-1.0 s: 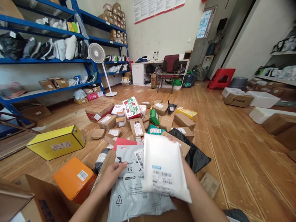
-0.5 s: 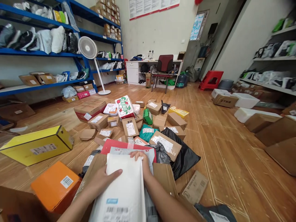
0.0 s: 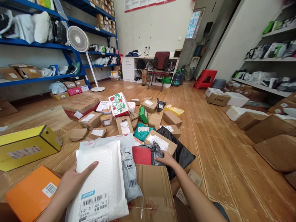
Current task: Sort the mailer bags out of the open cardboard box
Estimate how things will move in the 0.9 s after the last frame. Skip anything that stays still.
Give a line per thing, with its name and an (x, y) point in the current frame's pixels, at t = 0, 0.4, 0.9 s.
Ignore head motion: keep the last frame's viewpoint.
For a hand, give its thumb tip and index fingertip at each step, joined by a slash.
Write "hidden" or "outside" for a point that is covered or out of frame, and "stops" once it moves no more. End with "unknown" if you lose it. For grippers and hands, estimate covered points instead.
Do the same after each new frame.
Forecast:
white padded mailer: (99, 182) (96, 185) (100, 205)
light gray printed mailer bag: (129, 166) (126, 167) (136, 205)
left hand: (96, 158)/(89, 166) (94, 161)/(88, 167) (96, 177)/(97, 169)
right hand: (155, 156)/(158, 149) (158, 151)/(158, 152) (136, 166)/(136, 158)

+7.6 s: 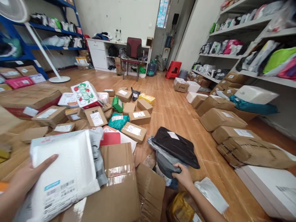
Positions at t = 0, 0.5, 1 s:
dark gray mailer bag with white label: (167, 166) (132, 168) (69, 171)

